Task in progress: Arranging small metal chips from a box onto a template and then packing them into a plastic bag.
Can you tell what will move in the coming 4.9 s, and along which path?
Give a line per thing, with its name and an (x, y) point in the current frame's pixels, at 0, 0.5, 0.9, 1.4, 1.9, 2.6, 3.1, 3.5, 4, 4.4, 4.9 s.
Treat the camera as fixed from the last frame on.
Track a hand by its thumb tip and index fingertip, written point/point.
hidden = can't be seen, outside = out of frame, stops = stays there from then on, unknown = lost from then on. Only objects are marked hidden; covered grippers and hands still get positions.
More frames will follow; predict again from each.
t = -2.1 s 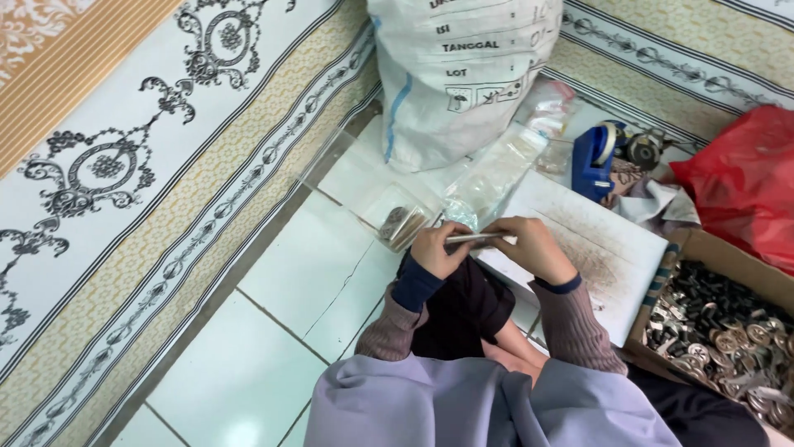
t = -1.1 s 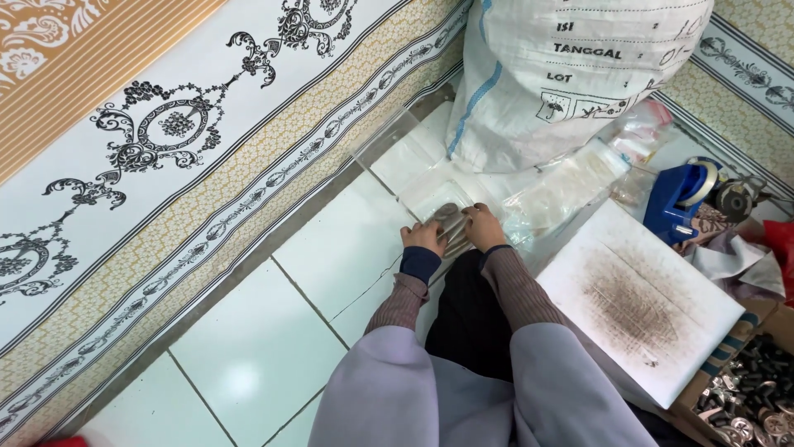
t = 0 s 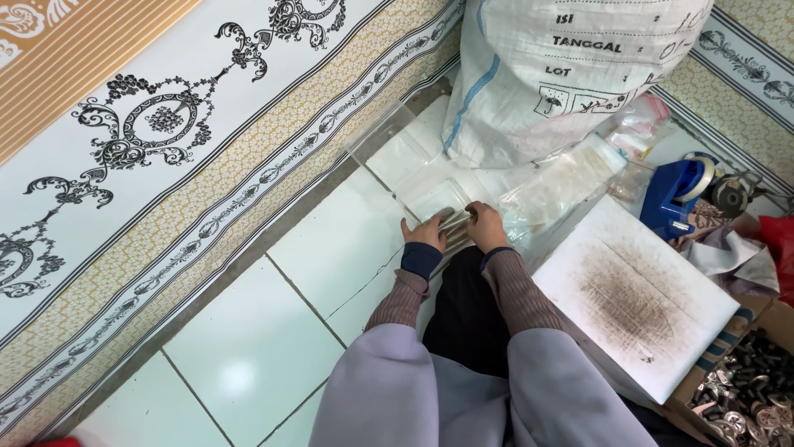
flat plastic packet of metal chips: (455, 220) (450, 218) (449, 209) (448, 218) (447, 218) (449, 217) (428, 227) stops
left hand: (441, 232)/(439, 223) (439, 225)/(440, 218) (431, 216)/(431, 212) (449, 229)/(438, 223) (452, 239)/(439, 220) (451, 225)/(444, 209) (556, 268)/(560, 248) (687, 375)/(708, 362) (709, 411)/(716, 395) (692, 408)/(700, 391) (720, 404)/(723, 391)
right hand: (475, 217)/(467, 208) (469, 220)/(461, 201) (466, 220)/(461, 191) (464, 218)/(457, 208) (469, 216)/(463, 210) (463, 212)/(459, 201) (572, 268)/(572, 255) (709, 381)/(717, 367) (748, 437)/(765, 438) (713, 422)/(752, 418) (736, 417)/(738, 411)

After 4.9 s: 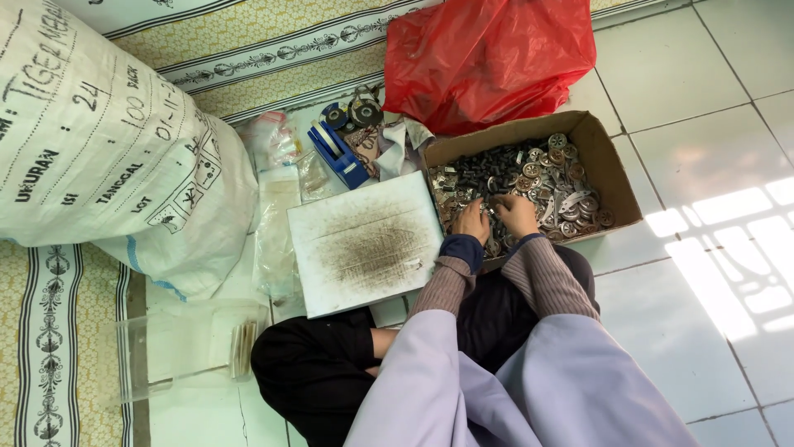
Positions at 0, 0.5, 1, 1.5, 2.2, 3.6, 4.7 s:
round copper-toned metal chip: hidden (498, 201) (491, 201) (489, 201) hidden (374, 252) (374, 252)
left hand: (484, 210)/(481, 199) (491, 205)/(491, 203) (485, 203)/(488, 198) (486, 202)/(485, 195) (376, 263)/(367, 255) (476, 232)/(473, 216) (391, 278)/(380, 267)
right hand: (497, 205)/(497, 199) (501, 206)/(500, 189) (493, 213)/(496, 189) (496, 206)/(491, 187) (382, 276)/(376, 253) (481, 227)/(488, 213) (392, 278)/(389, 265)

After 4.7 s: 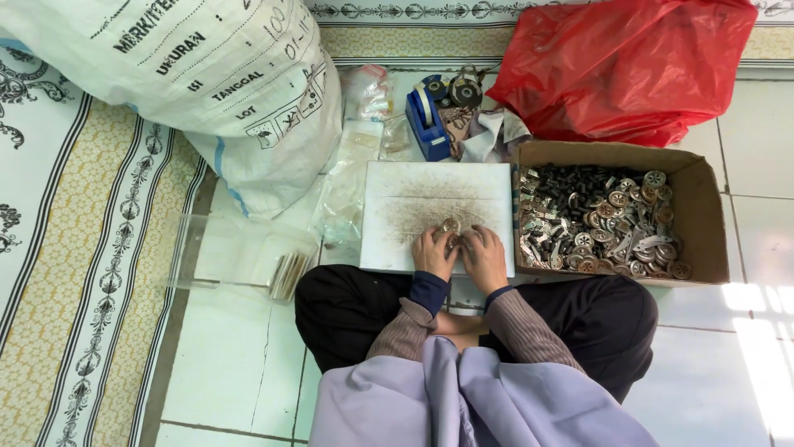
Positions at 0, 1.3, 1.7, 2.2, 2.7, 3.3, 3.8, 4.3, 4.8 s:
round silver metal chip: hidden hidden hidden (584, 214) (575, 213) (577, 215) (496, 246) (435, 232) (435, 227)
left hand: (459, 246)/(451, 233) (571, 237)/(576, 217) (573, 230)/(575, 222) (578, 214)/(576, 209) (573, 210)/(568, 206) (573, 213)/(572, 208) (492, 243)/(486, 239) (431, 231)/(428, 229) (476, 217)/(471, 206)
right hand: (463, 245)/(464, 233) (582, 240)/(585, 232) (581, 229)/(582, 225) (594, 214)/(593, 207) (580, 219)/(594, 203) (578, 220)/(584, 212) (504, 245)/(502, 243) (438, 232)/(444, 214) (499, 220)/(497, 209)

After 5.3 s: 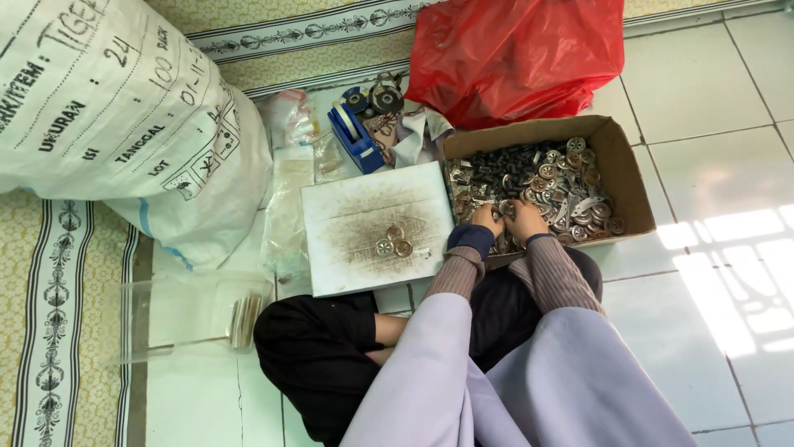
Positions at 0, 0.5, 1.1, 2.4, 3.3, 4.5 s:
round metal chip: hidden hidden (508, 202) (518, 204) (422, 253) (397, 254)
left hand: (501, 218)/(497, 210) (503, 212)/(497, 201) (503, 201)/(504, 196) (514, 210)/(512, 197) (415, 258)/(410, 249) (502, 215)/(496, 205)
right hand: (505, 217)/(511, 203) (512, 209)/(509, 203) (511, 205)/(511, 201) (521, 200)/(524, 199) (423, 255)/(421, 247) (511, 210)/(507, 197)

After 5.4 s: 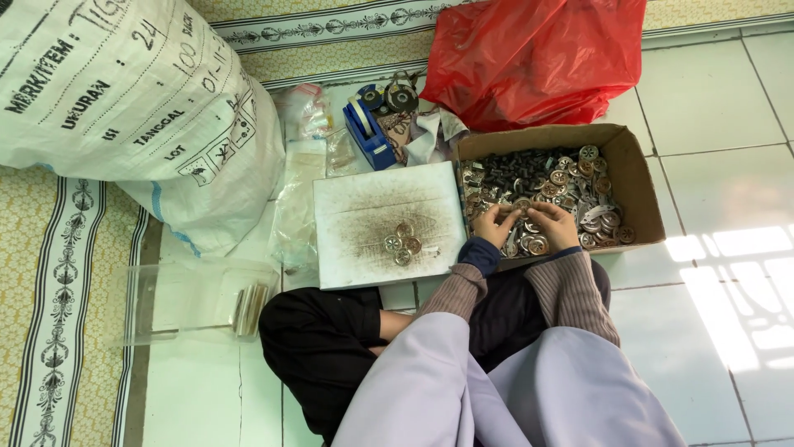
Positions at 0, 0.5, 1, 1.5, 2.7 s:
round metal chip: (522, 206) (434, 253) (422, 243) (421, 237) (421, 237)
left hand: (520, 210)/(513, 209) (436, 261)/(426, 249) (417, 251)/(409, 232) (488, 231)/(476, 202) (524, 220)/(522, 205)
right hand: (527, 211)/(532, 204) (443, 259)/(444, 245) (428, 243)/(427, 230) (510, 211)/(514, 197) (537, 216)/(537, 216)

